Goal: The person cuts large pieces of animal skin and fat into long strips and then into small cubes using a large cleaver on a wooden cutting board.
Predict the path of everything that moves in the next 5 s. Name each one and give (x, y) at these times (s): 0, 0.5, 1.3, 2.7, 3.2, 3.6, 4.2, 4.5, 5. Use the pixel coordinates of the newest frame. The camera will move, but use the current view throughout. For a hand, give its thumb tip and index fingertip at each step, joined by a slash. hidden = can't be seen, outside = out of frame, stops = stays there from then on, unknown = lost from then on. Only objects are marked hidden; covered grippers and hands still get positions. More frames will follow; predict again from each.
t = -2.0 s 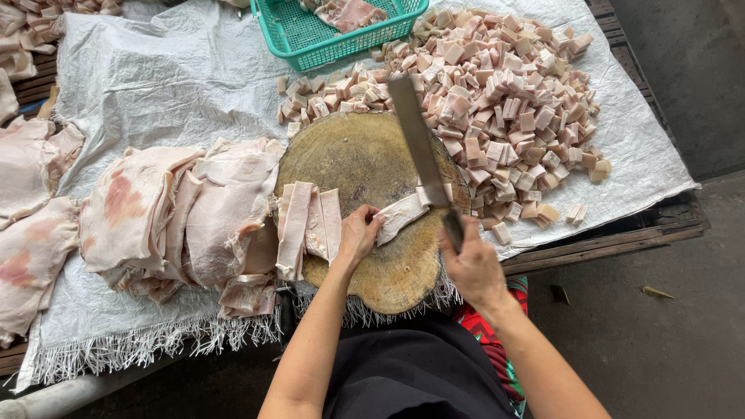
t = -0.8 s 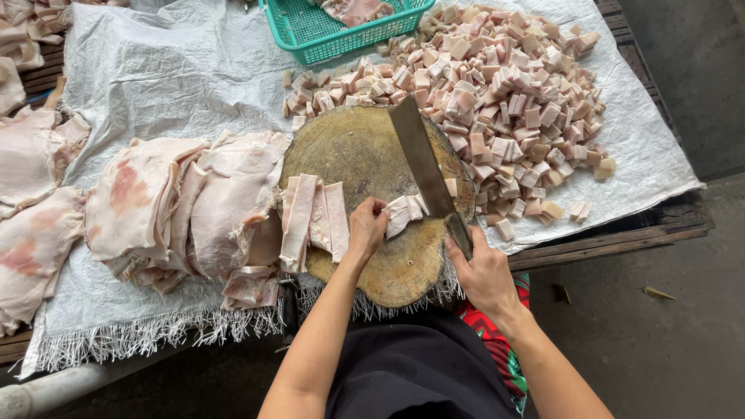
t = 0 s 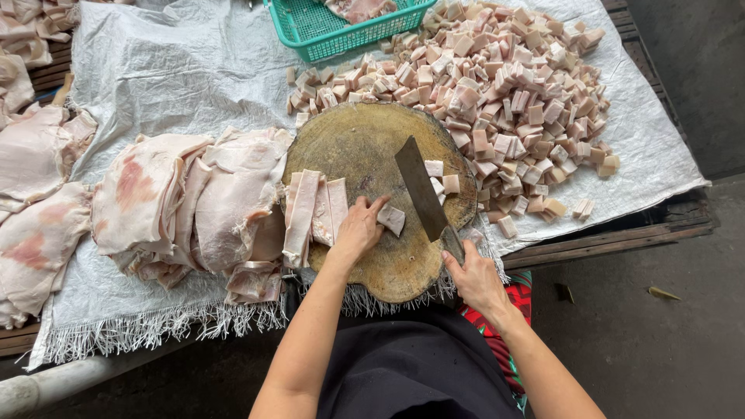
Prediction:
large cleaver: (425, 196) (401, 187) (435, 176) (414, 224) (444, 188) (452, 190) (422, 135) (415, 180) (411, 150)
wide pale skin strip: (391, 219) (398, 213) (403, 207) hidden hidden hidden hidden hidden hidden
long pale pink skin strip: (339, 208) (339, 208) (339, 208) (343, 214) (375, 206) (419, 180) (403, 200) (387, 208) (396, 209)
bunch of skin and fat cubes: (440, 183) (440, 183) (440, 183) (440, 183) (467, 170) (455, 167) stops
left hand: (381, 226)/(386, 199) (397, 223)/(391, 209) (405, 215)/(394, 198) (344, 234)/(329, 233) (375, 234)/(365, 222) (399, 202)/(397, 197) (364, 214)/(360, 208) (362, 217)/(357, 213) (373, 217)/(370, 215)
right hand: (445, 254)/(456, 250) (423, 253)/(443, 235) (453, 247)/(465, 237) (453, 278)/(464, 271) (463, 245)/(480, 239) (465, 245)/(483, 238) (446, 225)/(457, 219) (438, 236)/(452, 231) (432, 232)/(442, 226)

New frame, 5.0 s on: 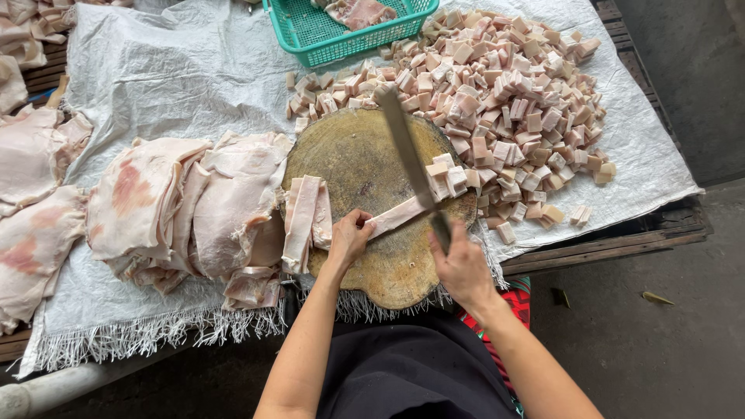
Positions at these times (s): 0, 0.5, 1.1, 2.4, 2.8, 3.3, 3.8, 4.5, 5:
large cleaver: (411, 157) (431, 192) (410, 196) (410, 251) (433, 195) (437, 193) (406, 195) (401, 198) (415, 161)
long narrow pink skin strip: (302, 223) (302, 223) (302, 223) (305, 212) (300, 215) (387, 218) (381, 219) (381, 223) (389, 218)
left hand: (372, 223)/(369, 220) (381, 218)/(379, 213) (379, 220)/(375, 219) (311, 230)/(288, 217) (328, 206)/(329, 194) (355, 228)/(348, 224) (348, 232)/(342, 228) (359, 228)/(353, 225) (369, 222)/(364, 220)
right hand: (432, 239)/(442, 233) (450, 248)/(465, 245) (432, 251)/(447, 247) (449, 300)/(459, 285) (456, 252)/(472, 246) (455, 252)/(469, 243) (427, 244)/(443, 236) (423, 251)/(439, 243) (439, 236)/(451, 227)

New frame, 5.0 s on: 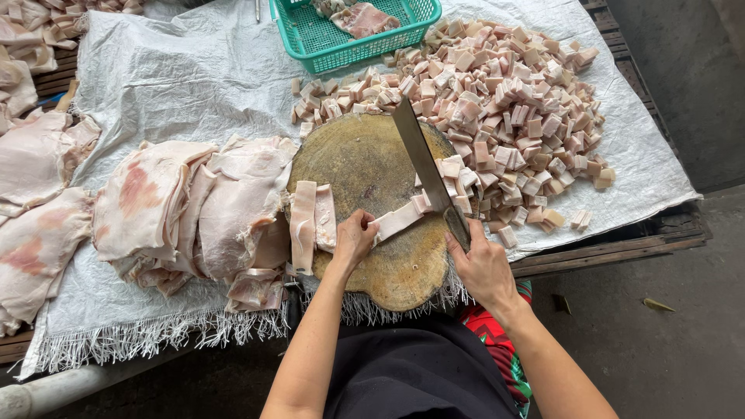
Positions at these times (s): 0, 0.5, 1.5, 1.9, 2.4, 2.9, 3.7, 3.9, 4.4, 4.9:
large cleaver: (425, 163) (416, 201) (393, 170) (389, 208) (500, 183) (509, 154) (474, 188) (478, 194) (480, 192) (469, 186)
long narrow pink skin strip: (397, 219) (387, 224) (390, 222) (382, 228) hidden hidden hidden hidden hidden hidden
pinkish-beige skin strip: (304, 225) (304, 225) (304, 225) (304, 225) (304, 225) (304, 225) (308, 217) (310, 217) (432, 193) (421, 212)
bunch of skin and fat cubes: (454, 183) (454, 183) (454, 183) (454, 183) (451, 185) (495, 116) hidden hidden hidden hidden
left hand: (376, 223)/(371, 221) (371, 225)/(366, 221) (376, 224)/(371, 215) (376, 225)/(368, 216) (440, 236)/(395, 188) (469, 157)/(455, 106) (319, 245)/(293, 235) (321, 234)/(306, 233) (398, 213)/(419, 200) (400, 240)/(396, 205)
right hand: (449, 237)/(460, 228) (441, 256)/(452, 255) (426, 257)/(438, 245) (419, 262)/(432, 260) (497, 249)/(511, 248) (500, 211)/(502, 219) (486, 254)/(497, 249) (485, 254)/(501, 253) (488, 255)/(506, 250) (482, 249)/(494, 244)

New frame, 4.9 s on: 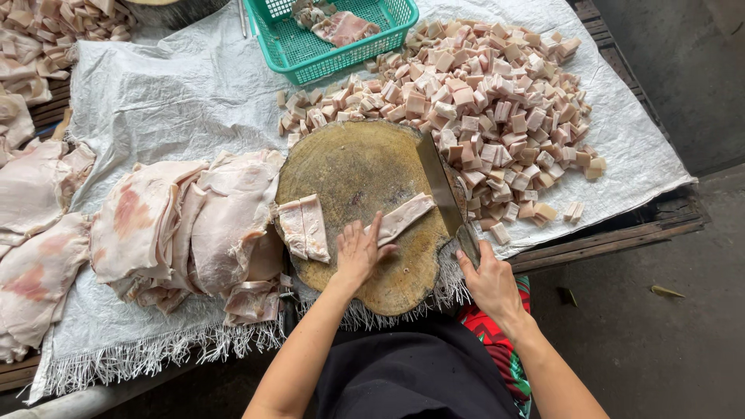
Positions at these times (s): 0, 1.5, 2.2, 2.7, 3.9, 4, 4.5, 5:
large cleaver: (442, 190) (423, 180) (419, 186) (405, 201) (380, 180) (380, 209) (428, 186) (450, 192)
pinkish-beige skin strip: (402, 218) (392, 220) (389, 216) (385, 220) (386, 224) (383, 226) hidden hidden
small bunch of skin and fat cubes: hidden hidden hidden (415, 190) (415, 190) (415, 190) (396, 209) (417, 163)
left hand: (384, 246)/(378, 212) (364, 225)/(363, 223) (365, 222)/(367, 221) (367, 221)/(369, 219) (372, 223)/(369, 222) (372, 224)/(370, 223) (390, 234)/(368, 210) (419, 187)/(398, 150)
right hand: (458, 251)/(472, 245) (446, 243)/(457, 237) (443, 248)/(456, 244) (430, 259)/(445, 252) (414, 264)/(424, 253) (408, 268)/(422, 263) (446, 253)/(456, 244) (457, 256)/(469, 253)

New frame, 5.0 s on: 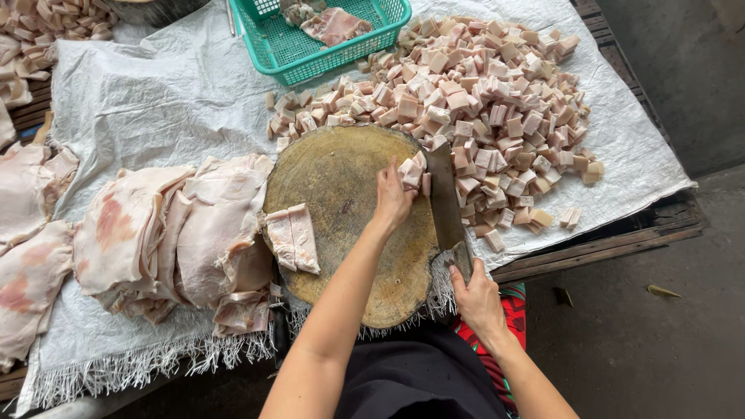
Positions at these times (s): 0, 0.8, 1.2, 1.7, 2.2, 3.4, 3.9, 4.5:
large cleaver: (447, 201) (460, 204) (431, 198) (385, 226) (394, 193) (381, 212) (364, 180) (428, 197)
whitish fatty skin strip: (304, 237) (367, 223) (383, 236) (373, 238) (375, 228) stops
small bunch of skin and fat cubes: (413, 172) (408, 185) (408, 185) (408, 185) (408, 185) (408, 185) (408, 185) (397, 214)
left hand: (415, 194)/(395, 156) (352, 212)/(352, 210) (360, 239)/(354, 238) (352, 247)/(347, 243) (357, 233)/(354, 230) (360, 229)/(358, 227) (360, 231)/(359, 228) (386, 240)/(370, 217)
right hand: (453, 267)/(466, 264) (461, 267)/(469, 268) (449, 272)/(462, 260) (410, 280)/(425, 266) (419, 256)/(430, 253) (409, 269)/(425, 261) (399, 271)/(408, 258) (445, 274)/(450, 264)

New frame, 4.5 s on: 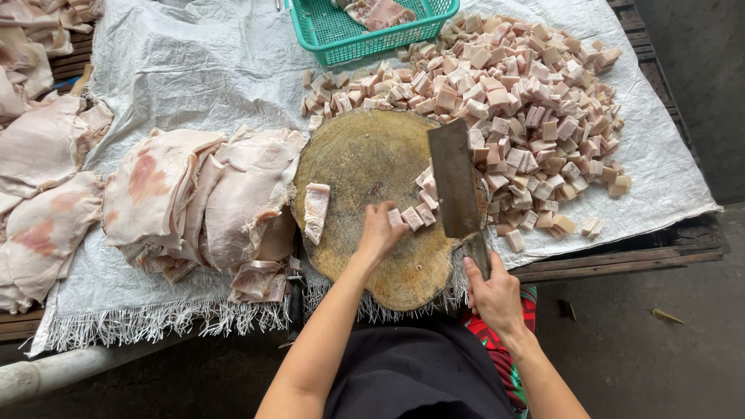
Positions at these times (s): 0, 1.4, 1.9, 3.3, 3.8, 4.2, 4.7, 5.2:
large cleaver: (456, 186) (439, 198) (420, 157) (410, 203) (396, 210) (409, 193) (391, 209) (394, 238)
short whitish fatty skin strip: (317, 211) (391, 202) (402, 221) (383, 231) (388, 226) (391, 221) (387, 230) (404, 223)
small bunch of skin and fat cubes: (421, 201) (454, 170) stops
left hand: (405, 228)/(391, 205) (367, 215)/(373, 213) (381, 229)/(375, 231) (367, 237)/(362, 236) (379, 226)/(376, 225) (378, 225)/(377, 224) (380, 228)/(379, 229) (396, 248)/(391, 235)
right hand: (466, 262)/(470, 254) (455, 254)/(472, 251) (446, 254)/(460, 239) (433, 260)/(445, 257) (416, 261)/(434, 254) (433, 258)/(443, 249) (418, 268)/(432, 259) (424, 298)/(438, 282)

